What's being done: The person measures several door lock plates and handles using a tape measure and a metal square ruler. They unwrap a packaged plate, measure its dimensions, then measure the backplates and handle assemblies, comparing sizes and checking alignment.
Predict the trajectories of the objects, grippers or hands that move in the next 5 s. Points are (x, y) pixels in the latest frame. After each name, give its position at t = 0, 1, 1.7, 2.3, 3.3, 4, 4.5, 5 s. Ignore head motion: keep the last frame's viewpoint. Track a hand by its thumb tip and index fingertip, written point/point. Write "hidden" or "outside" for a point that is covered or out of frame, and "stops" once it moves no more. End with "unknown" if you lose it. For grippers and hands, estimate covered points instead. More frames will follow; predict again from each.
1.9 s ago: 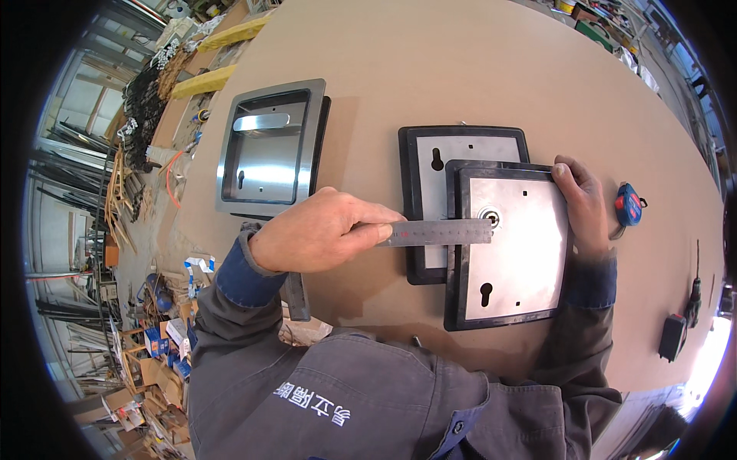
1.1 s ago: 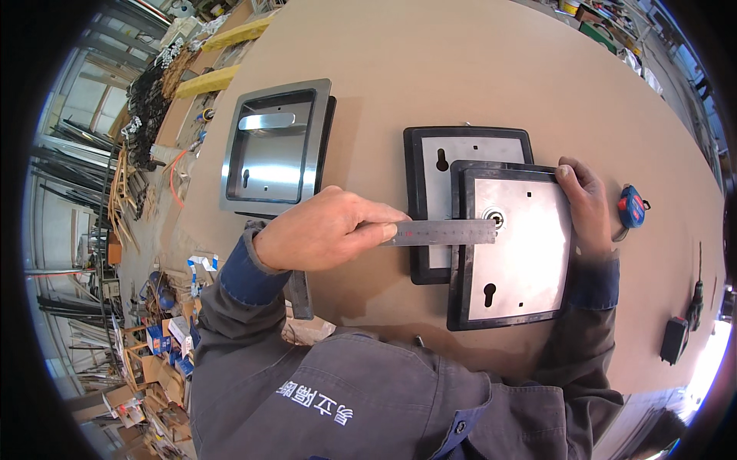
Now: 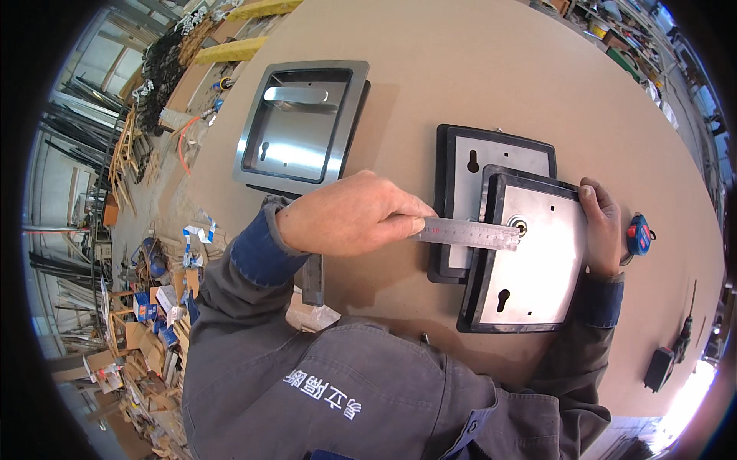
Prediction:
metal square ruler: (425, 230) (408, 238) (442, 201) (408, 167) (405, 165) (402, 179) stops
left hand: (415, 223)/(428, 219) (395, 239)/(406, 232) (431, 243)/(449, 220) (477, 190)/(481, 187) (478, 196)/(480, 196) (467, 199)/(467, 200) (469, 201)/(471, 207) (466, 207)/(458, 215)
right hand: (584, 186)/(574, 187) (577, 204)/(581, 199) (516, 250)/(503, 240) (567, 212)/(559, 202) (587, 240)/(597, 223) (582, 241)/(596, 223) stops

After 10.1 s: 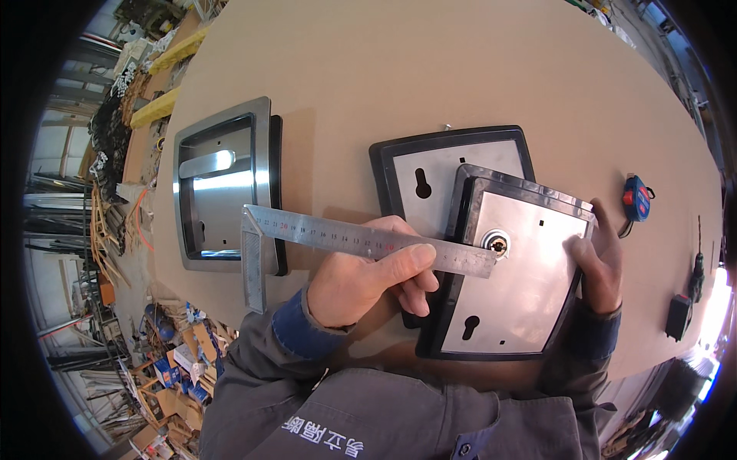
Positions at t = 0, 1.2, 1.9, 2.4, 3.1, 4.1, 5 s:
metal square ruler: (343, 238) (344, 238) (340, 237) (341, 234) (348, 241) (339, 232) (338, 224)
black-rimmed steel lock backplate: (515, 264) (511, 264) (514, 260) (519, 260) (509, 270) (579, 314) (598, 290)
left hand: (422, 249)/(421, 257) (419, 244)/(413, 255) (424, 247)/(422, 258) (428, 247)/(427, 255) (418, 249)/(416, 257) (403, 233)/(398, 241) (440, 252)/(436, 259)
right hand: (578, 241)/(587, 202) (574, 237)/(584, 201) (579, 237)/(588, 199) (583, 236)/(592, 198) (576, 243)/(582, 202) (636, 296)/(642, 286) (645, 300)/(638, 293)

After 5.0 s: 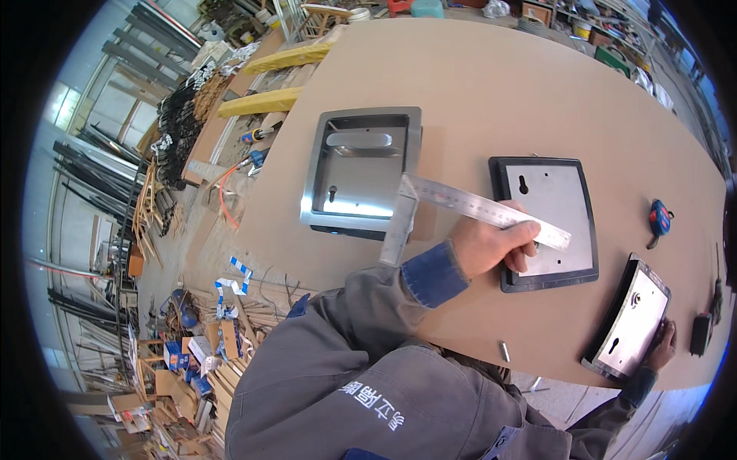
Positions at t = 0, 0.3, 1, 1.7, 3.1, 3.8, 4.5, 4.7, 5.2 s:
metal square ruler: (466, 204) (484, 215) (499, 252) (570, 269) (441, 360) (479, 276) (573, 287) (573, 293) (572, 296)
black-rimmed steel lock backplate: (632, 320) (635, 317) (616, 315) (616, 322) (621, 309) (614, 308) (613, 320) stops
black-rimmed steel lock backplate: (546, 219) (546, 219) (545, 210) (555, 181) stops
left hand: (535, 227)/(530, 236) (548, 249)/(541, 255) (543, 282)/(541, 284) (598, 275)/(593, 282) (475, 361)/(474, 352) (517, 271)/(521, 274) (603, 291)/(600, 301) (603, 293)/(599, 303) (602, 296)/(596, 308)
right hand: (672, 324)/(666, 320) (673, 321)/(666, 316) (661, 320)/(660, 312) (655, 301)/(660, 291) (667, 296)/(665, 289) (659, 295)/(656, 291) (660, 301)/(658, 297) (658, 304)/(657, 299) (659, 306)/(658, 303)

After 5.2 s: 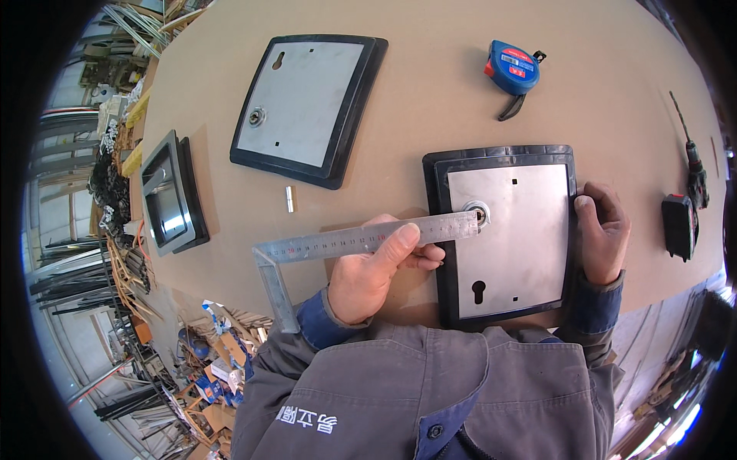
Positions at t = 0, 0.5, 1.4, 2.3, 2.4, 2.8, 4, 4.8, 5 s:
black-rimmed steel lock backplate: (504, 236) (507, 237) (518, 231) (517, 234) (515, 236) (514, 238) (522, 230) stops

